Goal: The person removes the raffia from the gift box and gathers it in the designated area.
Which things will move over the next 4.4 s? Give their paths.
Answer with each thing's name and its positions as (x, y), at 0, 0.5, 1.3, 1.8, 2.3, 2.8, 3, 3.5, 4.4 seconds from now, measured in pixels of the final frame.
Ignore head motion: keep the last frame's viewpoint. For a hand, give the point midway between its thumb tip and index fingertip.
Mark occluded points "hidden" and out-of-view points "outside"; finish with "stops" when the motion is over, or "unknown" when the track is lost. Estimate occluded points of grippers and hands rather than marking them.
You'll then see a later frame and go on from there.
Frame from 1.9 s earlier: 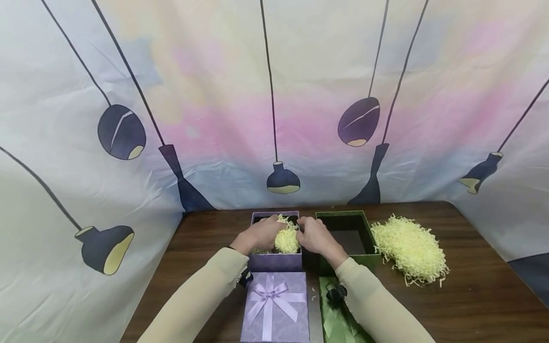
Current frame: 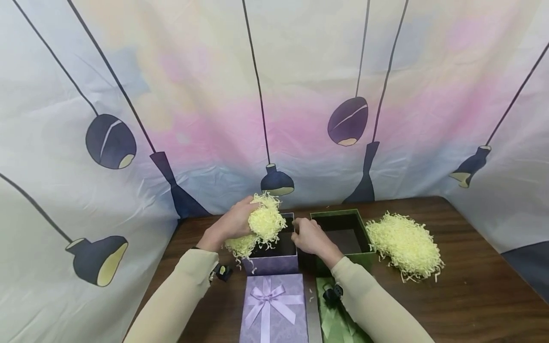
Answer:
clump of yellow raffia: (260, 225) (249, 224) (234, 229) (225, 234) (215, 240) (216, 249) (217, 257) (219, 261) (220, 262)
left hand: (251, 220) (241, 219) (221, 221) (213, 227) (203, 231) (205, 242) (208, 248) (210, 253) (212, 255)

